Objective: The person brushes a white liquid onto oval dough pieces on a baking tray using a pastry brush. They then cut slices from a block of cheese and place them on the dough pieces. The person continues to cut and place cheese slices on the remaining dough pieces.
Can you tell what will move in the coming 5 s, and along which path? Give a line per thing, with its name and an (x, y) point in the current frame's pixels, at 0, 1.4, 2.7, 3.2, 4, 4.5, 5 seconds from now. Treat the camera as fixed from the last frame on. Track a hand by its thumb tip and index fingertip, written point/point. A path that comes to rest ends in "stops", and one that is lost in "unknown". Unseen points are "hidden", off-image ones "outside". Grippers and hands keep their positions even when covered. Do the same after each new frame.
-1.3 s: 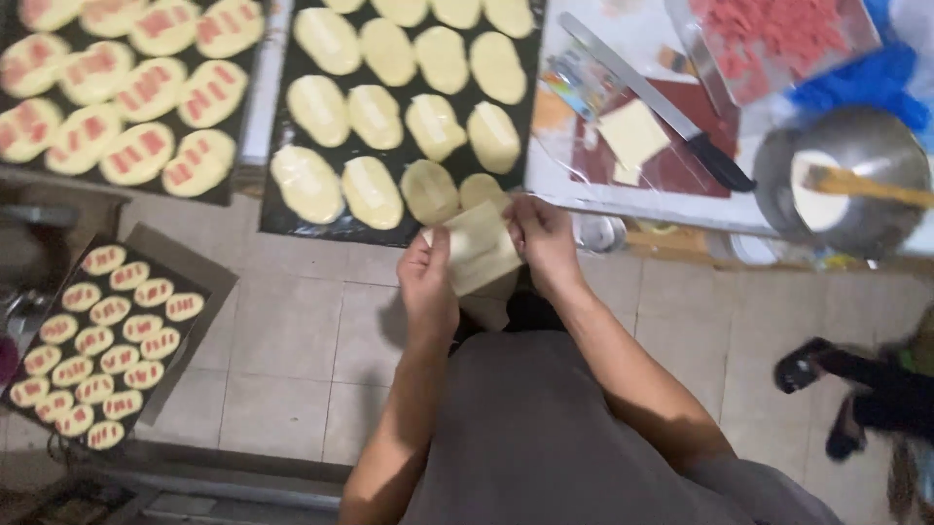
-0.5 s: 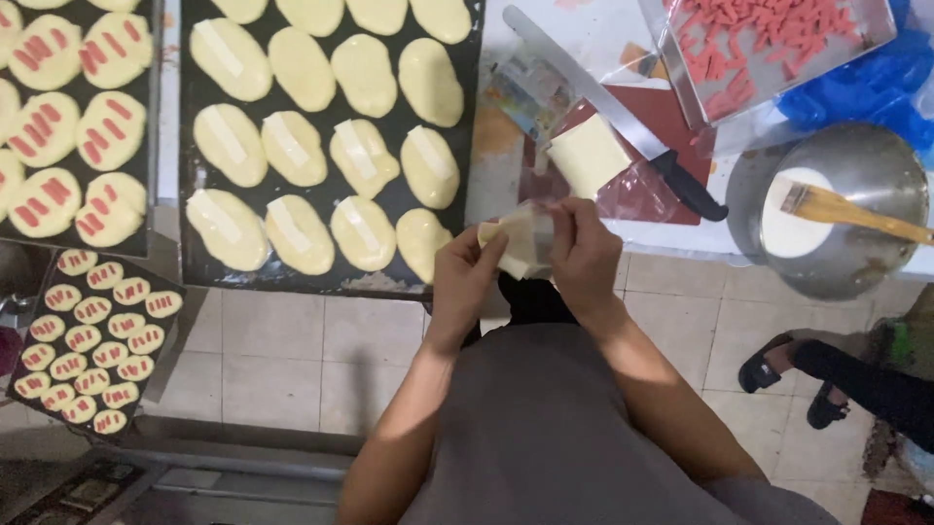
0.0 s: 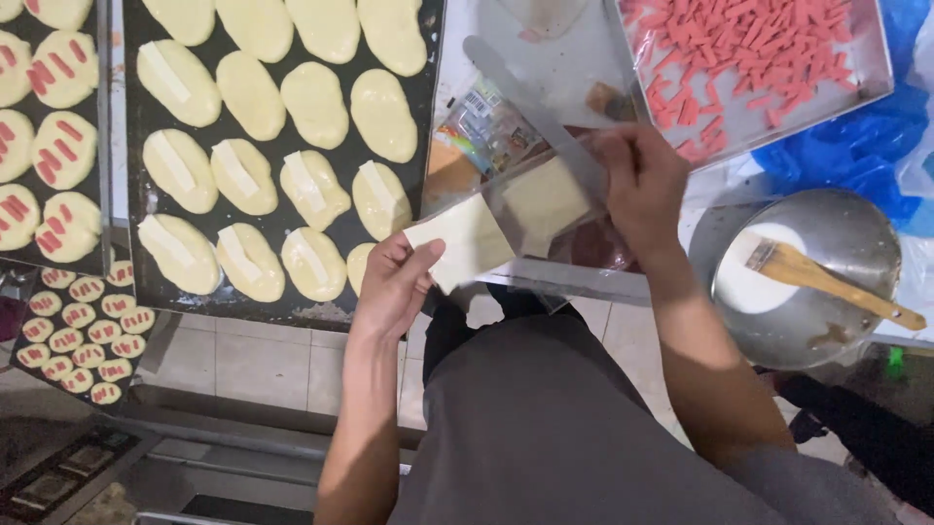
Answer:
long knife with black handle: (569, 150) (407, 244) (367, 285) (406, 275) (429, 278) (444, 238) (462, 196)
square cheese slice: (460, 242) (345, 277) (349, 296) (327, 319) (391, 299) (417, 243) (433, 171)
clear plastic cheese wrapper: (518, 216) (330, 267) (327, 285) (310, 304) (379, 281) (404, 226) (421, 156)
left hand: (435, 241)/(434, 239) (323, 279)/(349, 281) (317, 296)/(328, 300) (289, 307)/(315, 322) (370, 291)/(389, 263) (397, 238)/(416, 216) (422, 170)/(435, 145)
right hand: (619, 130)/(605, 136) (436, 376)/(440, 375) (416, 410)/(417, 442) (451, 401)/(452, 421) (474, 404)/(478, 424) (494, 364)/(491, 379) (524, 295)/(529, 321)

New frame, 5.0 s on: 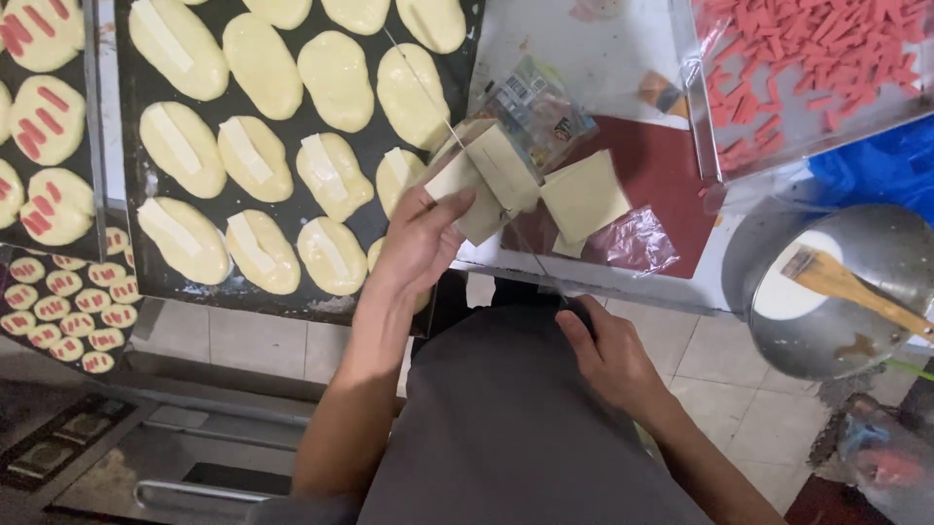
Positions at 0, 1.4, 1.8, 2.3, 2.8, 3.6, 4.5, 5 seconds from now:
long knife with black handle: (493, 193) (434, 242) (611, 171) (635, 116) stops
square cheese slice: (485, 181) (442, 253) (445, 237) (457, 175) (325, 165) (322, 136) (288, 157) (275, 157)
clear plastic cheese wrapper: (473, 163) (424, 239) (432, 218) (456, 154) (314, 144) (308, 126) (271, 134) (271, 127)
thin cheese strip: hidden hidden hidden hidden (463, 67) outside stops
thin cheese strip: hidden hidden hidden hidden hidden (380, 100) (403, 78) (409, 81)
left hand: (473, 180)/(488, 151) (431, 302)/(444, 271) (436, 266)/(447, 236) (478, 178)/(479, 176) (323, 138)/(315, 128) (318, 142)/(306, 122) (264, 147)/(264, 135) (255, 148)/(255, 129)
right hand: (565, 308)/(565, 332) (501, 386)/(497, 386) (610, 317)/(631, 319) (491, 187)/(499, 153) (465, 39)/(461, 44) (372, 97)/(350, 78) (395, 64)/(397, 40) (393, 108)/(383, 88)

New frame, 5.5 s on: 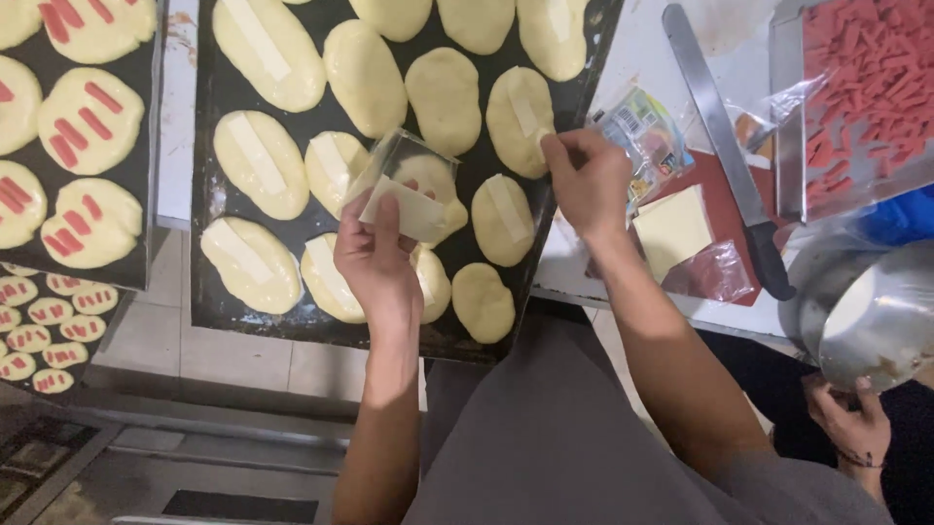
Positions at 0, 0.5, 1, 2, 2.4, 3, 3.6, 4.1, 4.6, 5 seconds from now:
square cheese slice: (406, 210) (438, 249) (443, 224) (281, 177) hidden hidden hidden hidden hidden hidden
clear plastic cheese wrapper: (407, 175) (432, 217) (464, 194) (254, 111) (191, 75) (59, 143) (66, 147) (123, 189) (709, 203) hidden
square cheese slice in clear wrapper: (673, 227) (673, 227) (673, 227) (673, 227) (673, 227) (673, 227) (673, 227) (673, 227) (673, 227) (655, 212)
thin cheese strip: hidden hidden (495, 209) (446, 100) (446, 100) (446, 100) (446, 100) (446, 100) (446, 100) hidden
thin cheese strip: hidden hidden hidden hidden (389, 137) (350, 54) (377, 68) (356, 67) (369, 94) hidden
left hand: (382, 204)/(379, 187) (414, 261)/(415, 242) (422, 219)/(419, 209) (271, 167)/(278, 161) (150, 137)/(165, 140) (42, 177)/(60, 171) (44, 193)/(49, 196) (75, 228)/(93, 239) (613, 251)/(608, 229) (624, 195)/(632, 168)
right hand: (547, 143)/(547, 146) (537, 145)/(568, 146) (505, 199)/(504, 194) (281, 190)/(286, 154) (409, 110)/(385, 120) (342, 31)/(341, 23) (394, 53)/(379, 29) (374, 68)/(379, 48) (768, 197)/(750, 192) (679, 232)/(681, 211)

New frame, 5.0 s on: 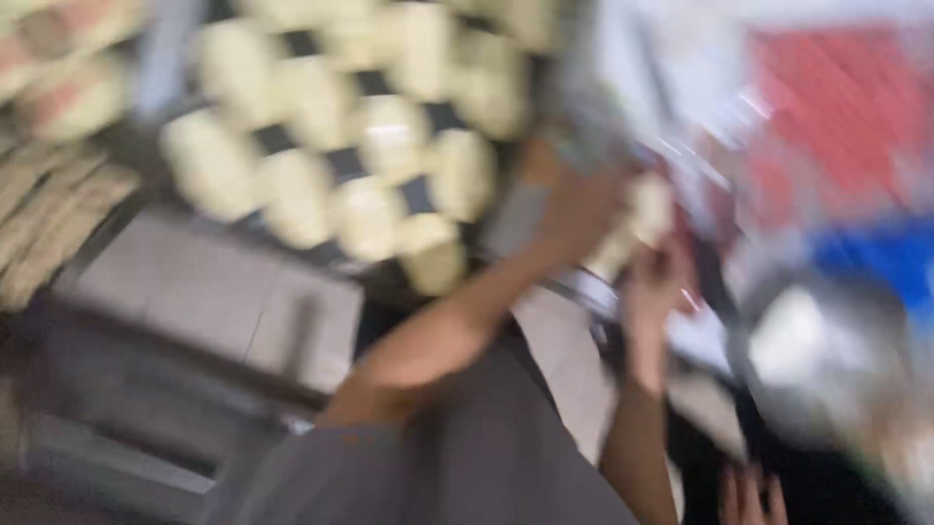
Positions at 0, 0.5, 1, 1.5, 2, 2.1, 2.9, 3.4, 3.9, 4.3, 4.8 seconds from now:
square cheese slice in clear wrapper: (642, 216) (515, 181) (195, 353) (97, 313) outside outside outside (17, 247) (85, 259) outside (53, 228)
left hand: (620, 197)/(634, 174) (533, 201)/(546, 176) (156, 367)/(186, 340) (5, 372)/(30, 344) outside outside outside (49, 310)/(38, 295) (135, 261)/(140, 270) (16, 210)/(56, 206) (50, 241)/(105, 209)

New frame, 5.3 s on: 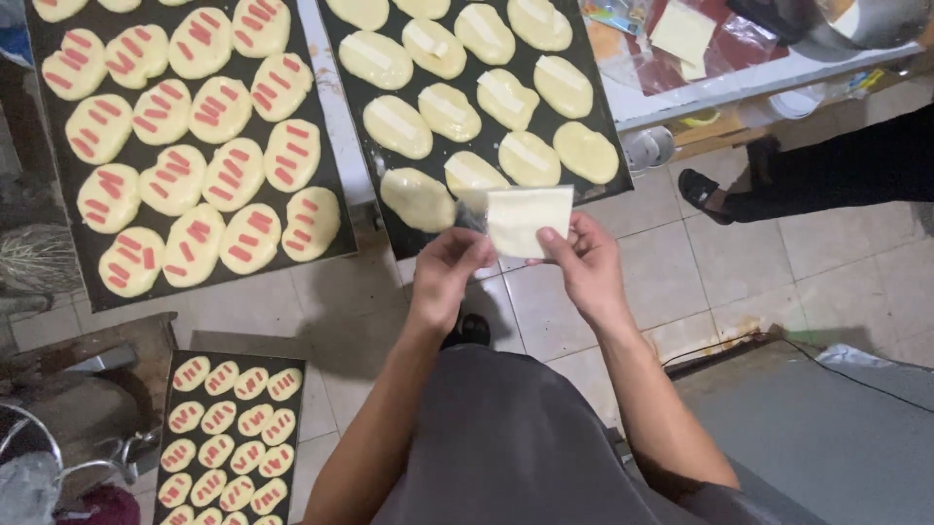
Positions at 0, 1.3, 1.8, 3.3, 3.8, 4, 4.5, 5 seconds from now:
square cheese slice in clear wrapper: (528, 222) (582, 89) (572, 111) (684, 10) (693, 25) (688, 44) (728, 26) (739, 10)
left hand: (485, 241)/(481, 240) (551, 63)/(561, 66) (543, 89)/(545, 91) (680, 5)/(674, 3) (686, 12)/(676, 19) (678, 37)/(674, 44) (724, 17)/(727, 15) outside/(721, 5)
right hand: (545, 229)/(543, 218) (576, 82)/(567, 81) (571, 97)/(562, 103) outside (771, 67)/(745, 98) (732, 114)/(703, 138) (731, 119)/(701, 146) (725, 118)/(702, 141)

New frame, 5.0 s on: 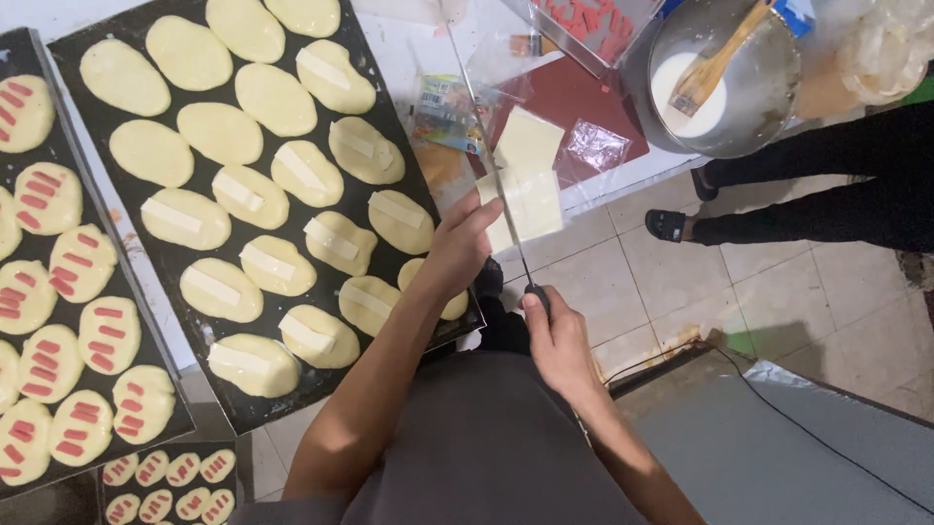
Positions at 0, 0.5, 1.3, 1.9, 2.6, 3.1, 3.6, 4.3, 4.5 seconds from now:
long knife with black handle: (493, 168) (525, 152) (507, 142) (511, 63) (441, 139) (426, 156) (515, 88) (499, 103) (499, 103)
square cheese slice in clear wrapper: (520, 204) (505, 203) (501, 177) (430, 178) (462, 157) (459, 162) (438, 191) (288, 278) (174, 310)
thin cheese strip: hidden hidden hidden hidden hidden hidden hidden (361, 241) (265, 216)
left hand: (501, 197)/(506, 193) (493, 207)/(503, 186) (506, 193)/(508, 167) (442, 191)/(425, 163) (486, 176)/(458, 139) (480, 192)/(463, 150) (452, 203)/(442, 179) (302, 266)/(310, 267) (183, 296)/(180, 293)
right hand: (534, 296)/(520, 311) (567, 296)/(545, 315) (564, 257)/(557, 288) (484, 198)/(499, 186) (534, 219)/(537, 246) (529, 236)/(535, 261) (578, 170)/(598, 158) (371, 229)/(364, 230) (263, 203)/(260, 208)

